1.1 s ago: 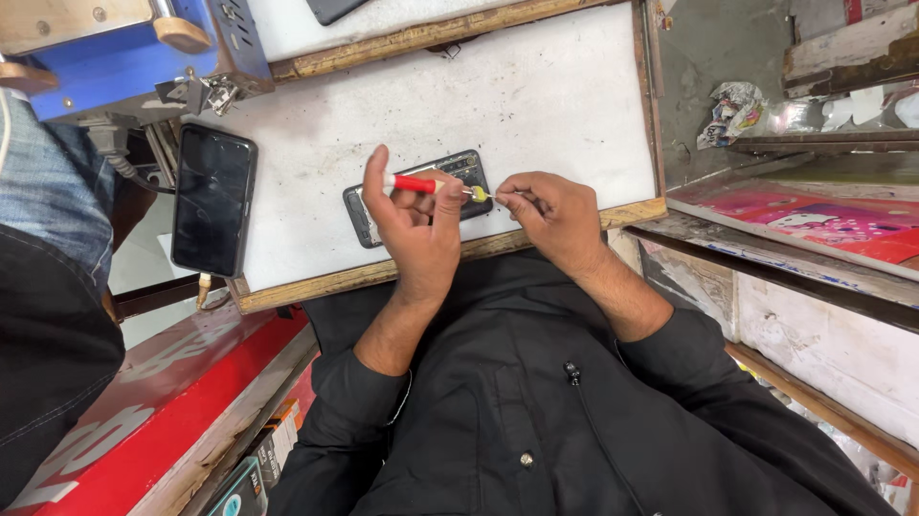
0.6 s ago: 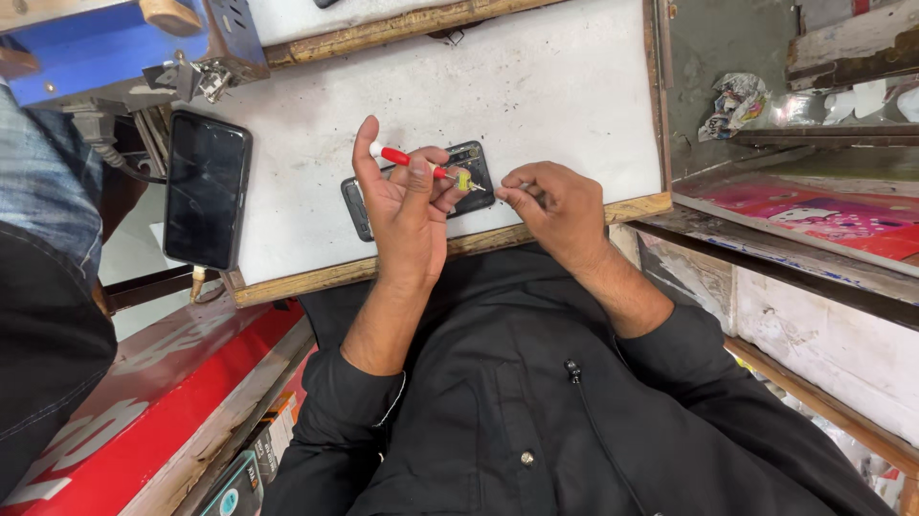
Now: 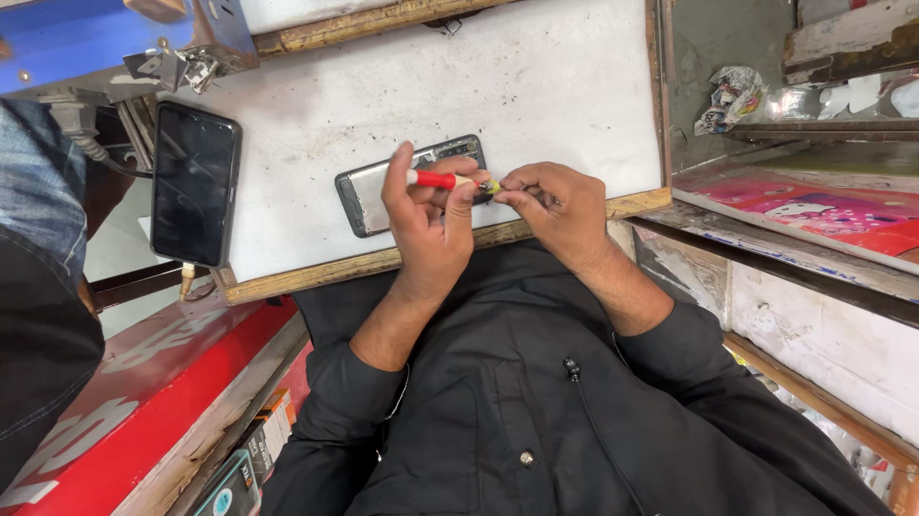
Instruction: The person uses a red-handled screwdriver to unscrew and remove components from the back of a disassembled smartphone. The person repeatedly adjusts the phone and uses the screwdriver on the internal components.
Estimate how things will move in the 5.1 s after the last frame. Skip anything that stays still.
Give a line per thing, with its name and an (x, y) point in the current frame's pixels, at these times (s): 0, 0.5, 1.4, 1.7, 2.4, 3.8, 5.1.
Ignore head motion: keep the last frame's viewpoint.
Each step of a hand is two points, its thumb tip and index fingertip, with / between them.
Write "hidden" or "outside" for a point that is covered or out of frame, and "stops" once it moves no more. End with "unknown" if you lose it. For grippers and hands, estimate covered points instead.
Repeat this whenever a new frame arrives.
red-handled screwdriver: (452, 182) (457, 190) (452, 180) (443, 201) (456, 205) (465, 206) (508, 200)
left hand: (470, 187)/(413, 146) (478, 190)/(425, 159) (478, 182)/(409, 143) (467, 193)/(415, 178) (483, 199)/(440, 189) (489, 201)/(460, 190) (494, 219)/(540, 206)
right hand: (498, 193)/(509, 180) (499, 192)/(511, 181) (493, 201)/(511, 180) (529, 185)/(540, 144) (568, 167)/(546, 149) (568, 164)/(542, 153) (512, 154)/(507, 143)

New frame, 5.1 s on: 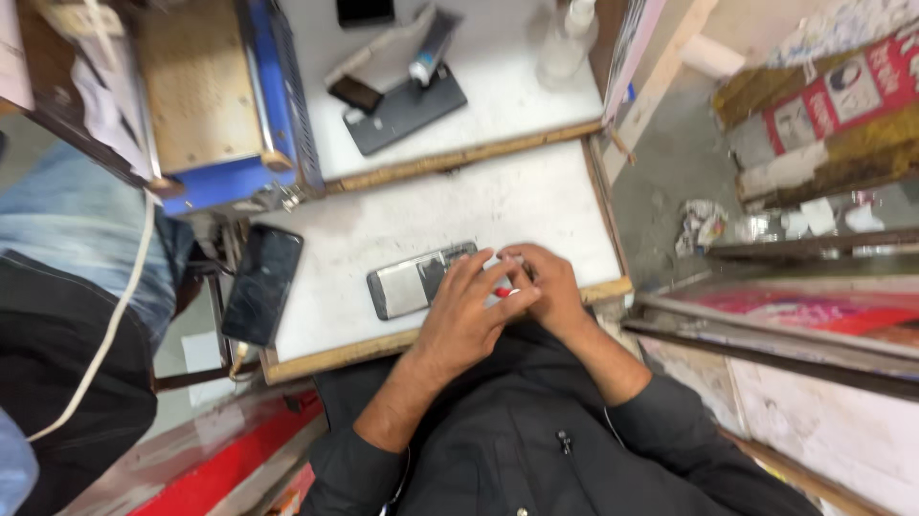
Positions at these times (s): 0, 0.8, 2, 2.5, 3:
left hand: (496, 309)/(529, 295) (494, 316)/(529, 305) (497, 324)/(521, 307) stops
right hand: (509, 263)/(504, 256) (500, 237)/(490, 228) (509, 251)/(509, 247) (505, 260)/(502, 253) (503, 275)/(504, 265)

